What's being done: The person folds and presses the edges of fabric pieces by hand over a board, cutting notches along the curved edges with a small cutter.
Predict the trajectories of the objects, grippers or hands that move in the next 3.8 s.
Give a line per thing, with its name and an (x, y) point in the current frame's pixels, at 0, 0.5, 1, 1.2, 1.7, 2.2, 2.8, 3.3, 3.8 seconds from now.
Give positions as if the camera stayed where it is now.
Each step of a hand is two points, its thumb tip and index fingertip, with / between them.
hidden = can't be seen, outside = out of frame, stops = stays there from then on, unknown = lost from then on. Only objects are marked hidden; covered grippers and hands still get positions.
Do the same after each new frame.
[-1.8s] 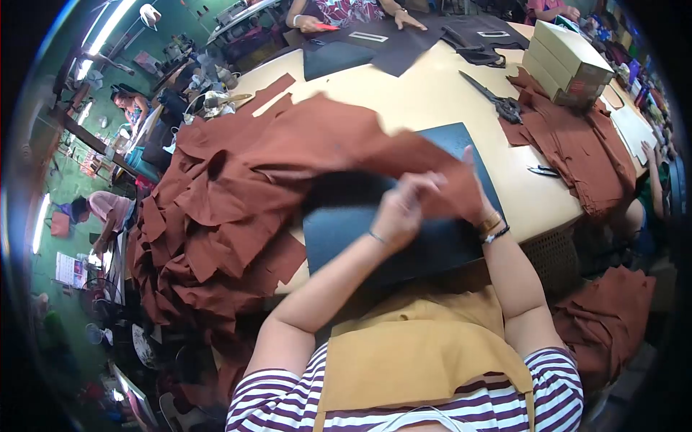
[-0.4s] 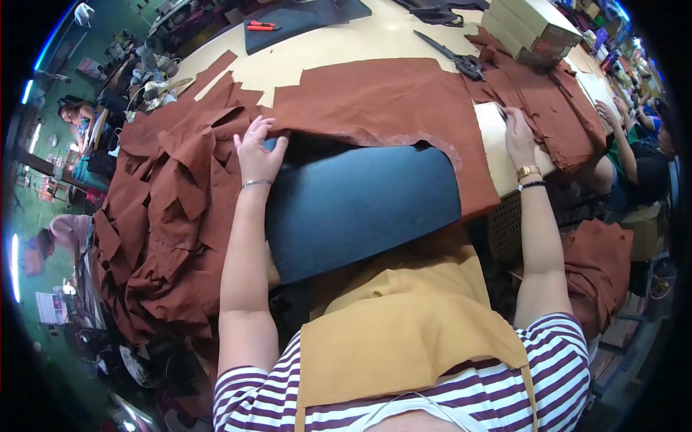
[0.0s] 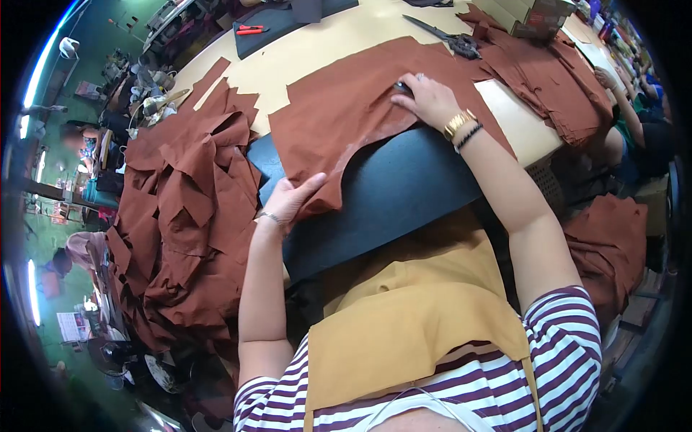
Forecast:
rust-brown fabric piece with curved cutout: (351, 103) (357, 94) (359, 90) (362, 91) (362, 86) (368, 90) (354, 110) (308, 129) (305, 125)
small black thread snips: (403, 87) (365, 157) (370, 147) (370, 150) (371, 150) (382, 164) (437, 158) (408, 143) (405, 131)
left hand: (322, 177)/(322, 174) (320, 157)/(328, 157) (318, 161)/(325, 162) (314, 160)/(321, 161) (317, 161)/(324, 160) (312, 178)/(316, 169) (387, 150)/(387, 122) (371, 144)/(368, 136) (357, 134)/(355, 132)
right hand: (395, 94)/(404, 80) (366, 146)/(352, 163) (367, 140)/(354, 155) (365, 143)/(353, 160) (365, 141)/(354, 157) (372, 151)/(362, 168) (433, 138)/(415, 150) (410, 130)/(395, 144) (410, 118)/(395, 128)

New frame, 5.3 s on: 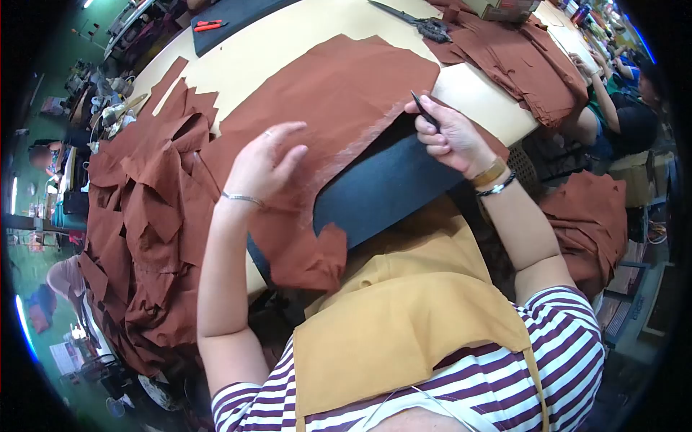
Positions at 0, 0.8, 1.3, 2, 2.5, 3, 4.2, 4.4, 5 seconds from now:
rust-brown fabric piece with curved cutout: (319, 113) (273, 160) (284, 180) (302, 182) (316, 203) (320, 207) (308, 209) (314, 209) (345, 191)
small black thread snips: (425, 112) (489, 83) stops
left hand: (301, 151)/(301, 125) (312, 198)/(272, 174) (323, 196)/(280, 148) (389, 174)/(368, 151) (352, 156)/(356, 150) (338, 154)/(353, 154) (319, 142)/(326, 140) (320, 141)/(326, 137) (316, 206)/(280, 176)
right hand: (425, 98)/(408, 111) (377, 177)/(367, 143) (403, 182)/(412, 166) (428, 113)/(413, 92) (398, 150)/(393, 147) (410, 159)/(393, 152) (363, 159)/(343, 142) (381, 164)/(368, 153) (414, 77)/(403, 63)

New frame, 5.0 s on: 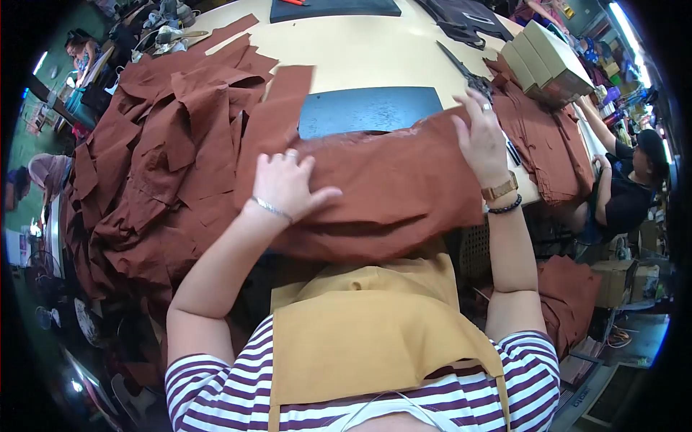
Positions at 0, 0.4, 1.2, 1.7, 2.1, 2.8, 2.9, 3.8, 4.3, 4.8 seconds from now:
rust-brown fabric piece with curved cutout: (368, 189) (385, 191) (381, 202) (373, 206) (366, 211) (347, 216) (341, 217) (351, 209) (352, 212) (355, 205)
left hand: (335, 193)/(311, 155) (356, 223)/(335, 173) (373, 169)/(374, 151) (354, 173)/(362, 166) (348, 177)/(356, 171) (327, 179)/(328, 173) (320, 178)/(323, 174) (305, 180)/(314, 177) (299, 179)/(313, 178) (294, 175)/(300, 172)
right hand: (460, 118)/(456, 104) (439, 394)/(416, 376) (417, 158)/(416, 142) (403, 176)/(406, 149) (377, 202)/(384, 157) (357, 202)/(365, 168) (354, 204)/(361, 169) (334, 220)/(339, 179) (330, 226)/(330, 178) (328, 227)/(329, 179)

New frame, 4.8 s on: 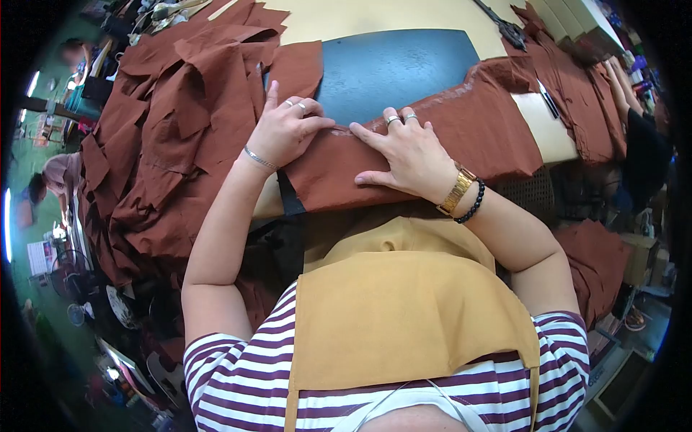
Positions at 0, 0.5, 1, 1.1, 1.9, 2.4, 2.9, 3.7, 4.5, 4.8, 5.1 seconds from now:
rust-brown fabric piece with curved cutout: (389, 154) (406, 153) (389, 162) (379, 166) (169, 350) (215, 325) (197, 329) hidden hidden hidden hidden
rust-brown fabric piece with curved cutout: hidden hidden hidden hidden hidden hidden hidden outside (357, 46) (350, 46) (345, 36)
left hand: (320, 125)/(327, 122) (319, 124)/(321, 121) (320, 189)/(284, 170) (322, 184)/(297, 173) (132, 423)/(133, 420) (230, 271)/(221, 265) (149, 159)/(149, 147) outside (257, 117)/(280, 112) (236, 136)/(243, 130) (141, 84)/(155, 59)
right hand: (362, 180)/(359, 127) (346, 186)/(340, 122) (393, 151)/(399, 118) (382, 151)/(384, 120) (367, 206)/(362, 207) (427, 113)/(428, 112) (438, 114)/(440, 112) (413, 76)/(466, 29) (469, 69)/(487, 44) (477, 48)/(479, 44) (552, 8)/(540, 13)

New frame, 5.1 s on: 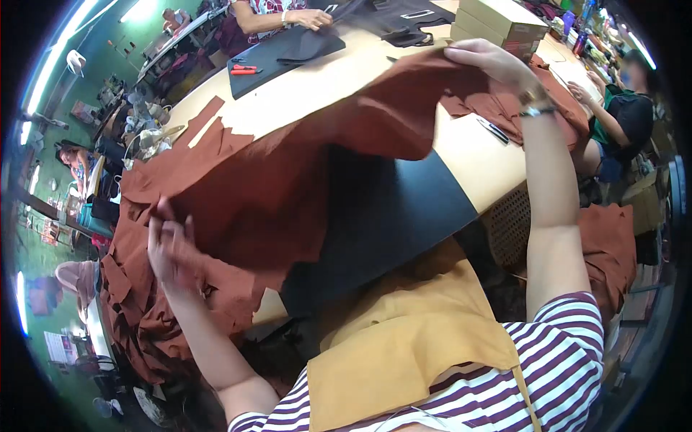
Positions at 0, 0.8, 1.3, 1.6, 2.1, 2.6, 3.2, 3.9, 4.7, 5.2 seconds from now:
rust-brown fabric piece with curved cutout: (287, 173) (316, 142) (306, 149) (307, 148) (305, 149) (304, 151) (311, 150) (363, 162) (291, 200) (285, 197)
small black thread snips: (494, 131) (491, 129) (417, 169) (342, 202) (338, 201) (338, 202) (344, 208) (444, 127) (388, 150) (373, 153)
left hand: (150, 223)/(156, 204) (291, 236)/(306, 224) (296, 213)/(301, 208) (303, 216)/(308, 213) (303, 215)/(304, 207) (304, 215)/(304, 206) (308, 223)/(306, 214) (361, 194)/(341, 152) (346, 167)/(341, 166) (342, 164)/(338, 163)
right hand: (449, 52)/(443, 63) (497, 136)/(492, 121) (411, 147)/(401, 148) (332, 191)/(326, 211) (331, 190)/(326, 209) (331, 192)/(328, 212) (333, 196)/(335, 216) (448, 132)/(443, 124) (378, 134)/(376, 151) (367, 141)/(361, 158)

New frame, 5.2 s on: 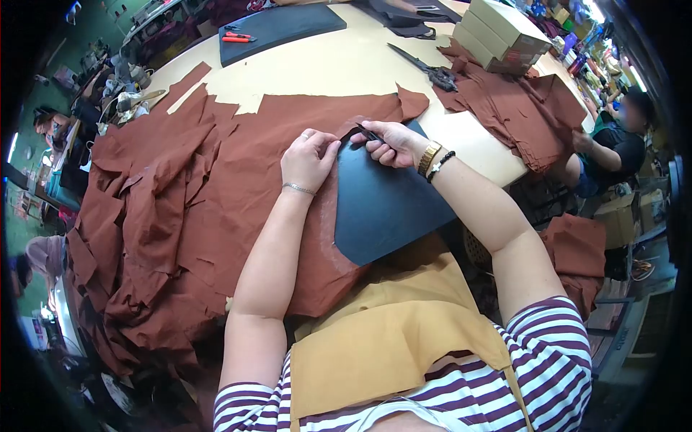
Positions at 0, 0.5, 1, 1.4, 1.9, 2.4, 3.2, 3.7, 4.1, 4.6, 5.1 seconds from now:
rust-brown fabric piece with curved cutout: (270, 173) (271, 176) (271, 176) (271, 176) (275, 187) (303, 188) (330, 225) (333, 223) (336, 223) (337, 224) (330, 225)
small black thread snips: (371, 135) (371, 138) (367, 137) (367, 137) (460, 125) (471, 133) stops
left hand: (336, 143)/(332, 142) (337, 142)/(331, 141) (337, 142)/(333, 143) (337, 141)/(332, 143) (327, 208)/(327, 155) (315, 162)/(285, 115) (383, 186)/(365, 163) (354, 169)/(357, 164) (335, 169)/(351, 166) (332, 169)/(352, 166) (319, 162)/(335, 160)
right hand: (363, 122)/(355, 139) (364, 126)/(357, 143) (363, 124)/(356, 140) (362, 125)/(355, 141) (459, 124)/(469, 118) (389, 185)/(392, 156) (438, 95)/(426, 78) (391, 158)/(385, 158) (396, 168)/(384, 163) (382, 176)/(374, 164) (382, 179)/(364, 165)

